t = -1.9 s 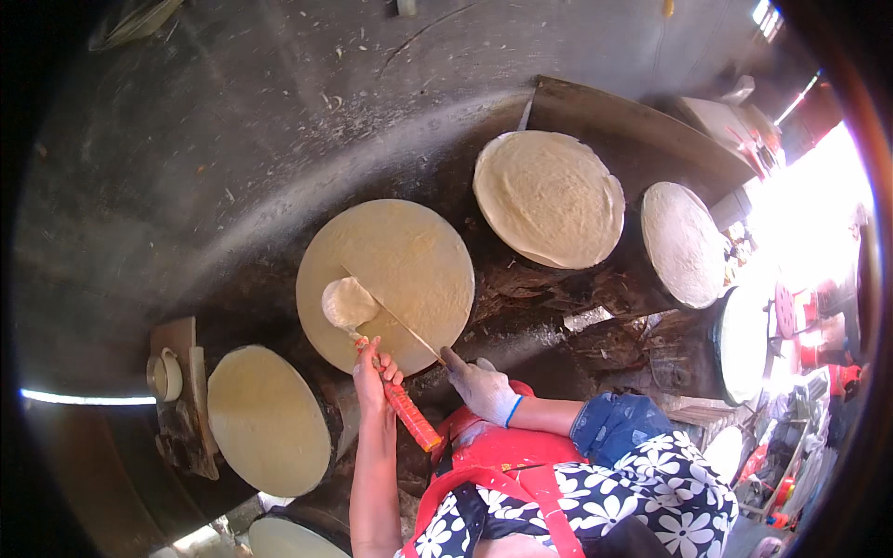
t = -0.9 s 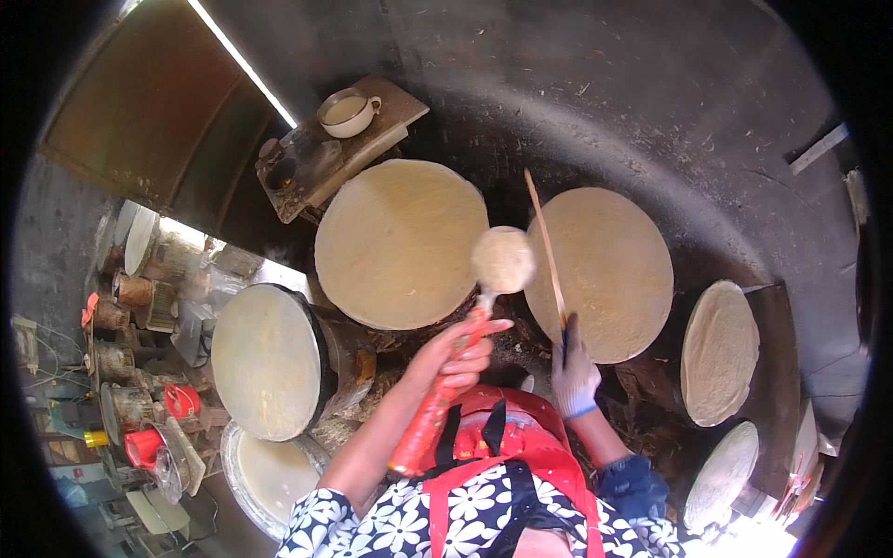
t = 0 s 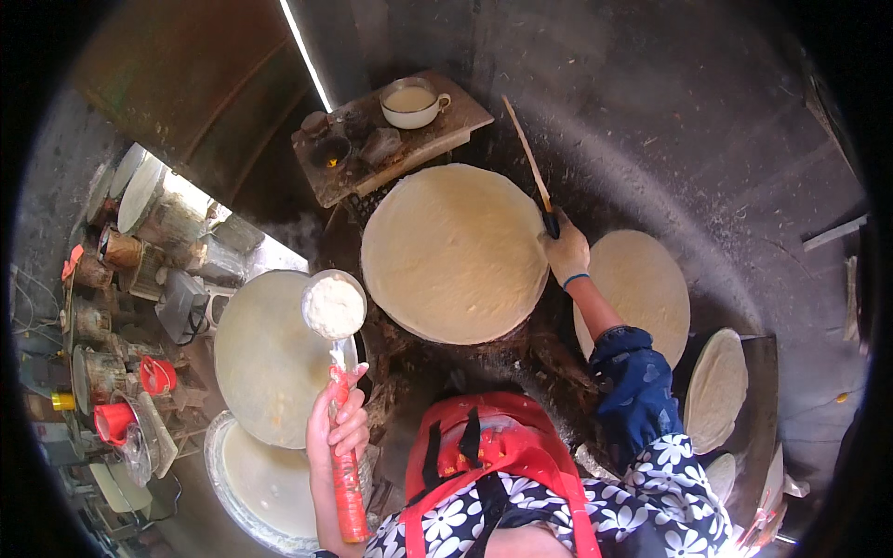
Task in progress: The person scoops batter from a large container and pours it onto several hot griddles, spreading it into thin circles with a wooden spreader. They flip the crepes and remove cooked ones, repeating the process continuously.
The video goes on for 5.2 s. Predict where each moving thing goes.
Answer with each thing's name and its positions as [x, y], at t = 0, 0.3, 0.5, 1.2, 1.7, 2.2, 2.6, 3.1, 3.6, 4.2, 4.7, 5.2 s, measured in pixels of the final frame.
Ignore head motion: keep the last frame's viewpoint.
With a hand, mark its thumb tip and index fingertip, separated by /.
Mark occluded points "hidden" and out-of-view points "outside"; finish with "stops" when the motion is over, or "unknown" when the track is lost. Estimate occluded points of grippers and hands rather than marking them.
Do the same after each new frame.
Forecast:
metal ladle with red handle: [339, 370] [336, 364] [345, 361] [364, 312] [493, 275] [610, 314] [636, 316] [654, 315] [682, 385] [691, 465] [681, 474] [621, 478]
long wooden spreader with blue grip: [530, 160] [562, 117] [597, 138] [537, 179] [748, 315] [728, 390] [726, 385] [767, 414] outside outside outside [640, 452]
smooth golden crepe: [455, 254] [455, 235] [471, 246] [453, 251] [713, 301] [700, 352] [713, 354] [757, 407] outside outside outside outside
pale textured crepe: [716, 391] [716, 391] [716, 391] [716, 391] [716, 391] [735, 391] [750, 391] [767, 391] hidden hidden hidden hidden
left hand: [332, 381]/[362, 365] [326, 374]/[359, 356] [331, 371]/[367, 354] [347, 315]/[396, 315] [469, 271]/[519, 291] [598, 307]/[622, 325] [625, 307]/[645, 329] [648, 303]/[662, 331] [681, 372]/[680, 403] [693, 452]/[684, 482] [682, 462]/[676, 488] [613, 483]/[628, 489]
right hand: [542, 233]/[560, 206] [548, 205]/[558, 189] [565, 219]/[577, 206] [514, 247]/[536, 229] [712, 325]/[726, 325] [690, 406]/[701, 417] [691, 398]/[697, 400] [724, 434]/[735, 439] outside outside outside [599, 509]/[623, 501]

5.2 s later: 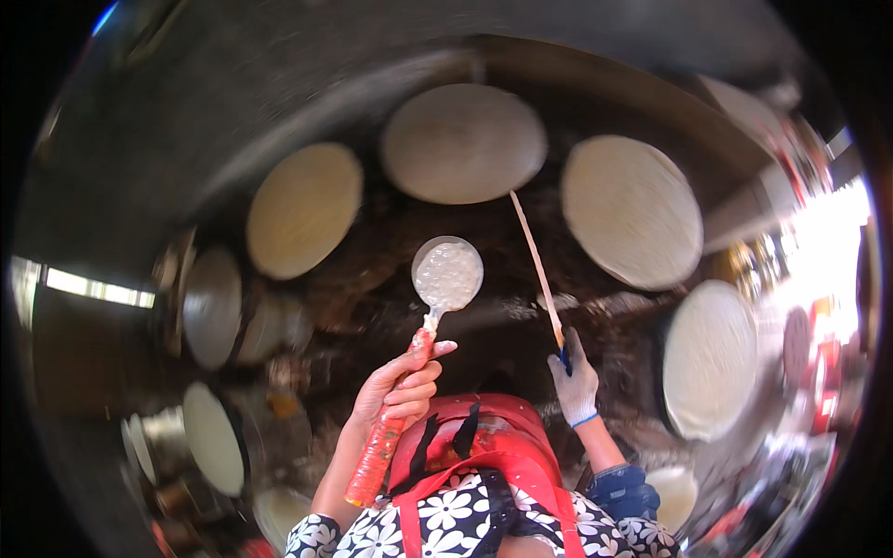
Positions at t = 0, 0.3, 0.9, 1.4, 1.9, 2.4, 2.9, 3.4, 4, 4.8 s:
metal ladle with red handle: [423, 339] [324, 438] [377, 542] [366, 513] [346, 514] outside outside [252, 535] [221, 429] [219, 307]
long wooden spreader with blue grip: [539, 272] [429, 308] [336, 513] [316, 508] [344, 512] outside outside [221, 485] [267, 341] [268, 290]
left hand: [419, 350]/[453, 339] [327, 451]/[340, 430] [367, 544]/[374, 534] [362, 513]/[373, 510] [344, 518]/[343, 511] outside outside [253, 544]/[256, 527] [222, 432]/[217, 417] [212, 304]/[225, 297]
right hand: [559, 354]/[581, 324] [482, 376]/[487, 336] [362, 500]/[350, 492] [325, 499]/[327, 492] [354, 508]/[361, 500] outside [275, 541]/[255, 549] [251, 453]/[228, 457] [322, 313]/[302, 314] [317, 325]/[304, 293]

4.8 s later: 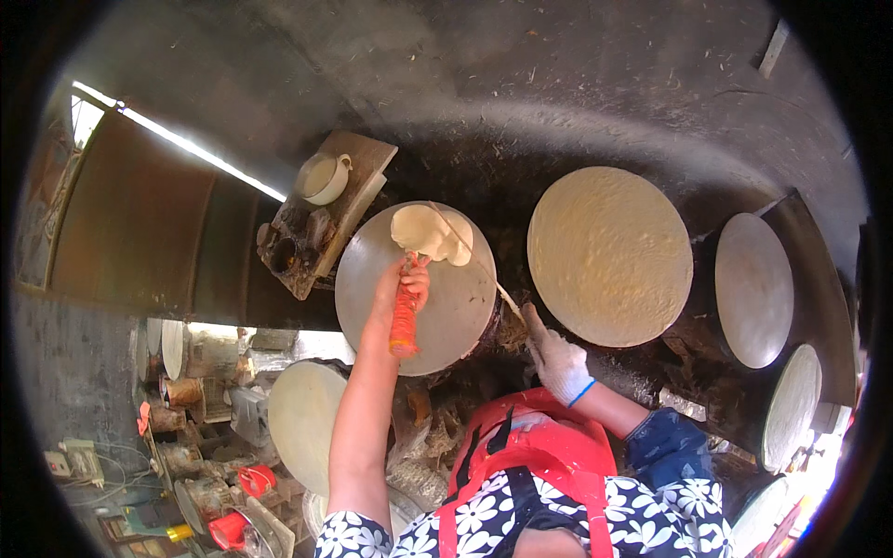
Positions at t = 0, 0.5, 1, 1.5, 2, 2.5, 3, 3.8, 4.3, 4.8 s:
metal ladle with red handle: [412, 262] [404, 264] [390, 267] [383, 274] [356, 328] [338, 330] [355, 351] [386, 409] [422, 388] [341, 370]
long wooden spreader with blue grip: [488, 276] [461, 259] [464, 251] [448, 249] [395, 278] [393, 284] [394, 308] [387, 279] [449, 285] [413, 307]
left hand: [405, 255]/[426, 254] [415, 269]/[411, 267] [398, 280]/[387, 261] [392, 286]/[382, 271] [366, 342]/[355, 321] [353, 341]/[340, 322] [364, 363]/[347, 343] [401, 424]/[383, 402] [431, 401]/[417, 377] [356, 371]/[354, 358]
right hand: [533, 344]/[535, 305] [484, 343]/[495, 310] [490, 338]/[497, 297] [478, 328]/[485, 291] [451, 336]/[439, 300] [455, 327]/[442, 297] [464, 346]/[441, 314] [451, 291]/[428, 276] [523, 303]/[497, 278] [452, 360]/[454, 330]

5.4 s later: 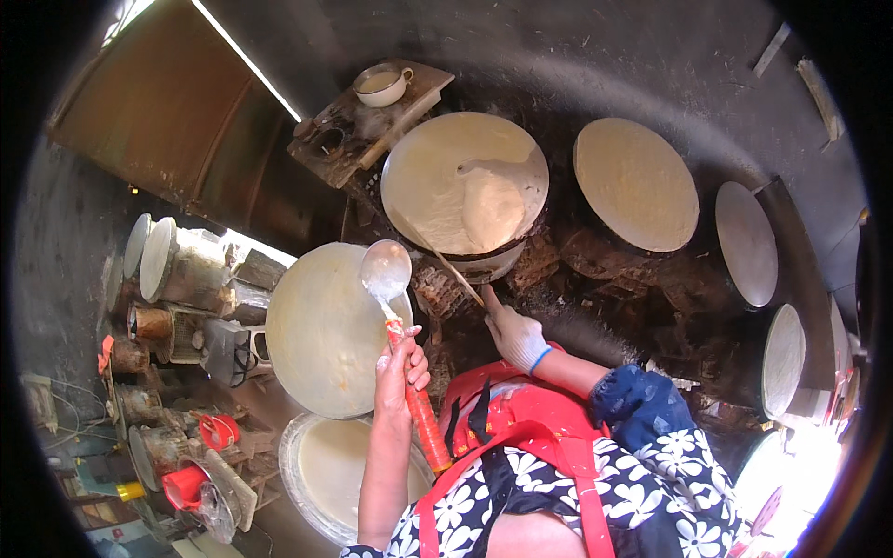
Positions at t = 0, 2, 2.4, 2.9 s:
metal ladle with red handle: [395, 332] [434, 306] [422, 281] [403, 290]
long wooden spreader with blue grip: [449, 266] [471, 219] [480, 239] [459, 254]
left hand: [410, 337]/[415, 327] [448, 307]/[452, 309] [436, 277]/[433, 287] [411, 286]/[420, 291]
right hand: [496, 317]/[497, 282] [512, 275]/[514, 240] [502, 313]/[514, 279] [511, 303]/[505, 271]

